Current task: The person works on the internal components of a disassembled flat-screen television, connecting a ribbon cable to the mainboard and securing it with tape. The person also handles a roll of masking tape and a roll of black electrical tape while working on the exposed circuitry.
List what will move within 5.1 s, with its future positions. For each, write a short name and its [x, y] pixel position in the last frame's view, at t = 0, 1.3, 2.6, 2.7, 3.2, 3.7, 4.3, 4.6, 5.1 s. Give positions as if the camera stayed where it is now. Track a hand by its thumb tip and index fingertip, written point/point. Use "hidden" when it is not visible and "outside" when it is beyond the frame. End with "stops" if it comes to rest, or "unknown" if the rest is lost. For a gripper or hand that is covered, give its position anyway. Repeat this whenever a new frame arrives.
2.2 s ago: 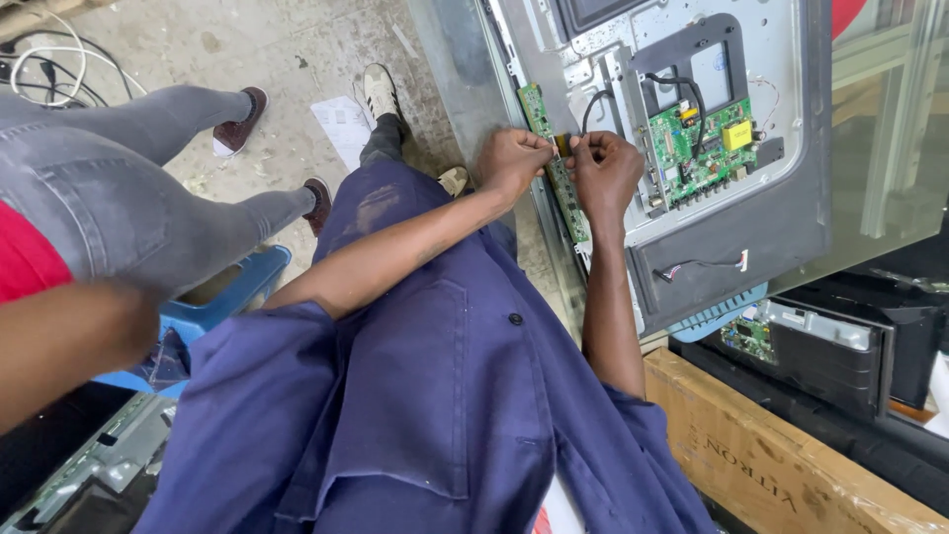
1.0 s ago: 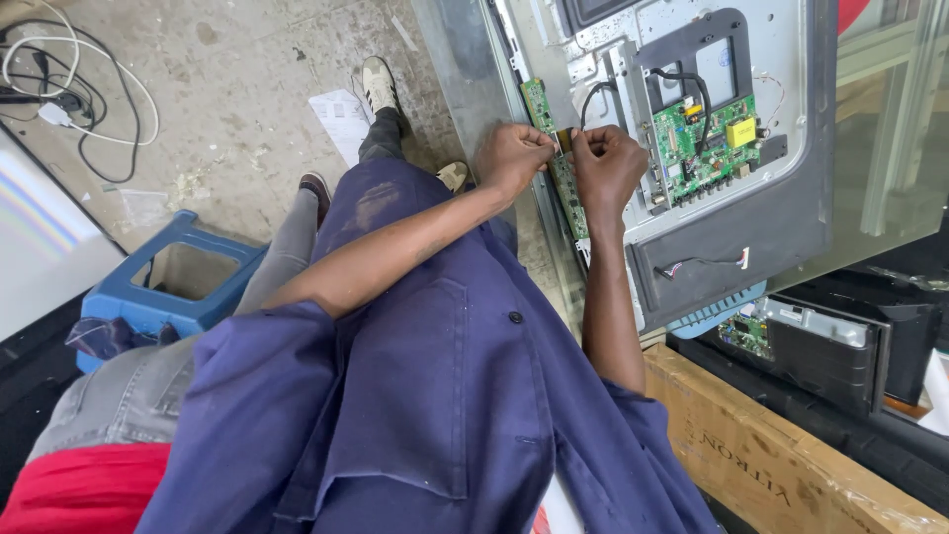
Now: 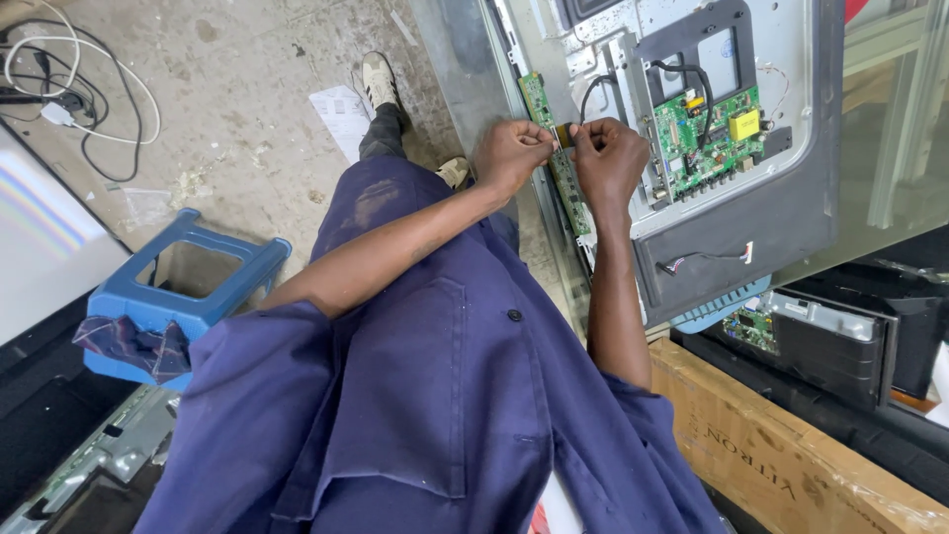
long narrow green circuit board: [558, 157] [560, 157] [558, 156] [559, 155] [558, 156] [559, 155] [561, 145] [567, 156] [576, 166]
left hand: [555, 144]/[553, 143] [545, 145]/[537, 145] [557, 137]/[544, 133] [557, 135]/[543, 133] [557, 135]/[545, 133] [556, 132]/[544, 132] [559, 136]/[547, 134] [552, 146]/[551, 147] [539, 97]/[536, 80]
right hand: [577, 125]/[576, 140] [581, 127]/[579, 138] [577, 124]/[578, 137] [577, 124]/[578, 138] [578, 125]/[579, 139] [578, 124]/[578, 134] [578, 198]/[574, 193] [590, 229]/[593, 222] [600, 242]/[602, 242]

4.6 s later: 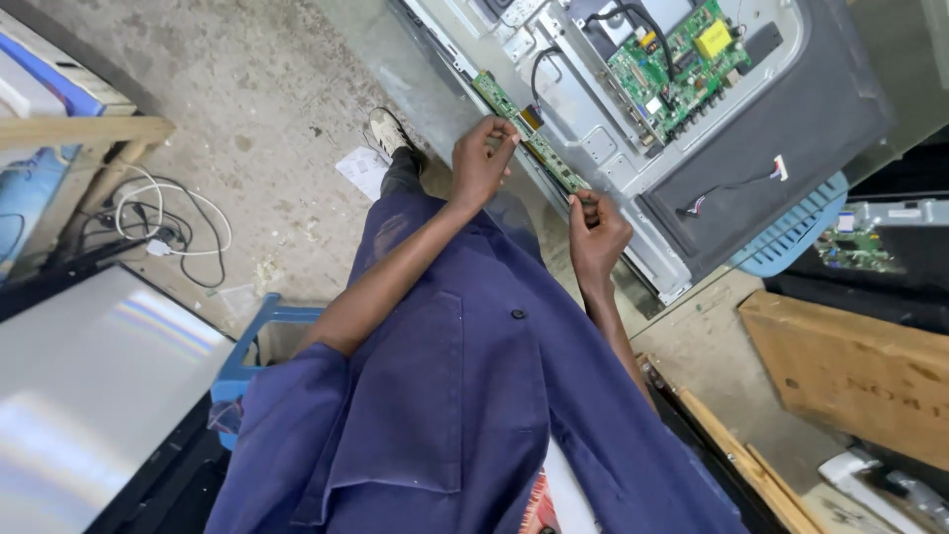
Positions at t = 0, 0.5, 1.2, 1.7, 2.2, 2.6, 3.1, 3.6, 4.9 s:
long narrow green circuit board: [531, 138] [541, 143] [541, 144] [543, 142] [545, 143] [547, 141] [547, 143] [546, 141] [521, 170]
left hand: [513, 134]/[513, 135] [482, 95]/[473, 81] [490, 83]/[478, 81] [491, 81]/[478, 81] [493, 80]/[479, 77] [496, 79]/[482, 76] [497, 79]/[481, 75] [498, 80]/[480, 76] [361, 152]/[410, 121]
right hand: [579, 198]/[579, 191] [596, 208]/[599, 207] [600, 205]/[596, 207] [599, 201]/[599, 209] [601, 201]/[600, 209] [600, 201]/[601, 208] [601, 202]/[600, 210] [602, 201]/[599, 214] [495, 205]/[484, 223]

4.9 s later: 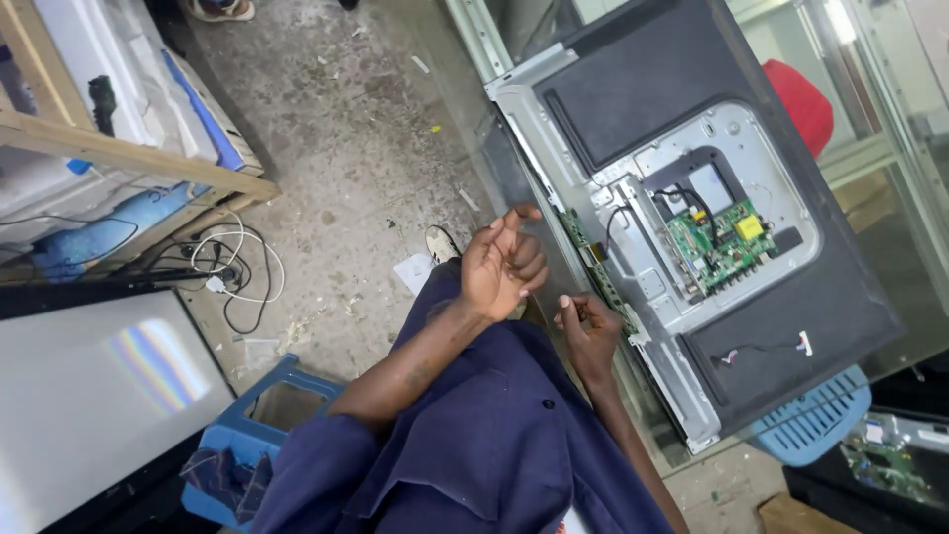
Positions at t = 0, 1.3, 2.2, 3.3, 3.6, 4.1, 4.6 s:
left hand: [497, 224]/[538, 212] [104, 98]/[147, 89] outside outside outside outside outside
right hand: [571, 293]/[558, 306] [193, 63]/[213, 87] [29, 41]/[46, 53] outside outside outside outside

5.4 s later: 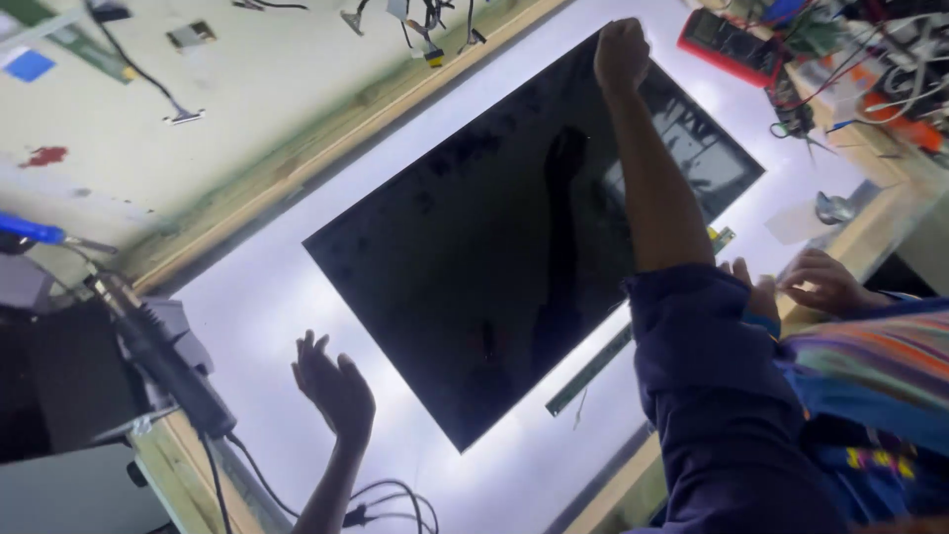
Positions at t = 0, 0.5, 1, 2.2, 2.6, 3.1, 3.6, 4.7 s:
left hand: [338, 358]/[326, 337] [335, 366]/[307, 356] [343, 356]/[314, 346] outside outside outside unknown

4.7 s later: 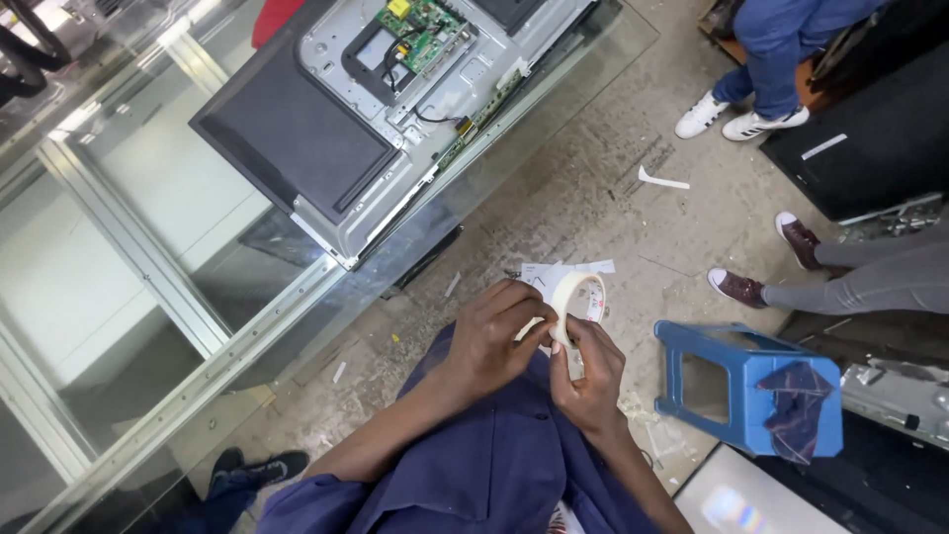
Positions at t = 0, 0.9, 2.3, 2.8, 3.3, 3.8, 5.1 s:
roll of masking tape: [578, 304] [504, 205] [460, 172] [455, 170] [612, 149] [799, 124] [506, 2]
strip of masking tape: hidden hidden hidden [352, 134] hidden hidden [502, 90]
left hand: [553, 320]/[551, 318] [455, 197]/[454, 199] [400, 134]/[402, 142] [294, 92]/[321, 125] unknown
right hand: [559, 334]/[553, 315] [473, 219]/[462, 192] [433, 174]/[435, 173] [421, 169]/[437, 185] unknown

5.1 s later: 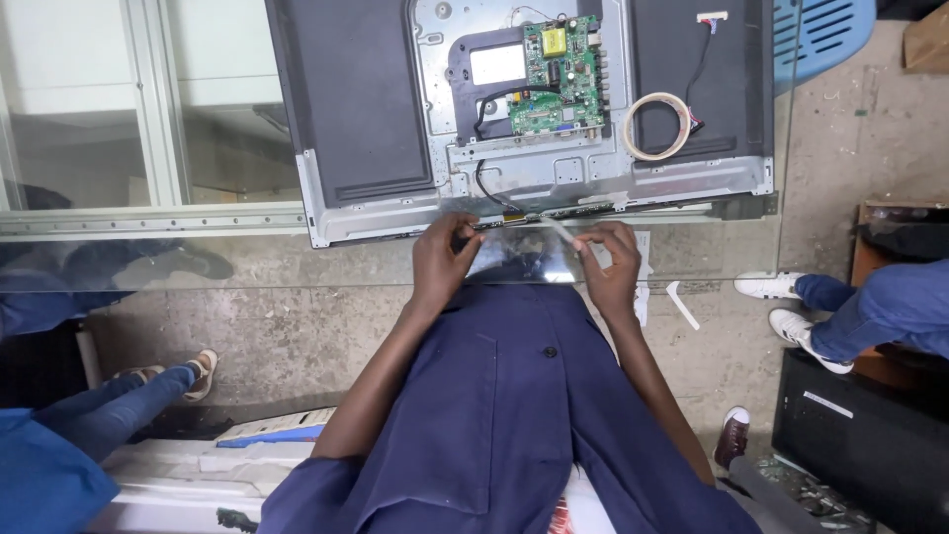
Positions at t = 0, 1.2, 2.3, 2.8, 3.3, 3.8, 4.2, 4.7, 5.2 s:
long narrow green circuit board: [531, 217] [526, 208] [526, 208] [525, 208] [522, 207] [522, 207] [538, 209] [558, 206] [558, 203]
strip of masking tape: [559, 230] [585, 155] [585, 159] [593, 153] [598, 143] [601, 143] [602, 143] [613, 147] [663, 228]
left hand: [484, 239]/[477, 228] [466, 210]/[462, 210] [465, 213]/[462, 213] [464, 212]/[463, 211] [459, 216]/[456, 213] [459, 239]/[457, 232] [548, 207]/[551, 187] [557, 204]/[555, 167] [556, 202]/[558, 166]
right hand: [575, 241]/[576, 239] [568, 201]/[593, 168] [564, 205]/[593, 174] [566, 200]/[600, 167] [565, 198]/[605, 162] [566, 197]/[609, 160] [567, 198]/[611, 160] [584, 201]/[629, 162] [642, 218]/[646, 222]

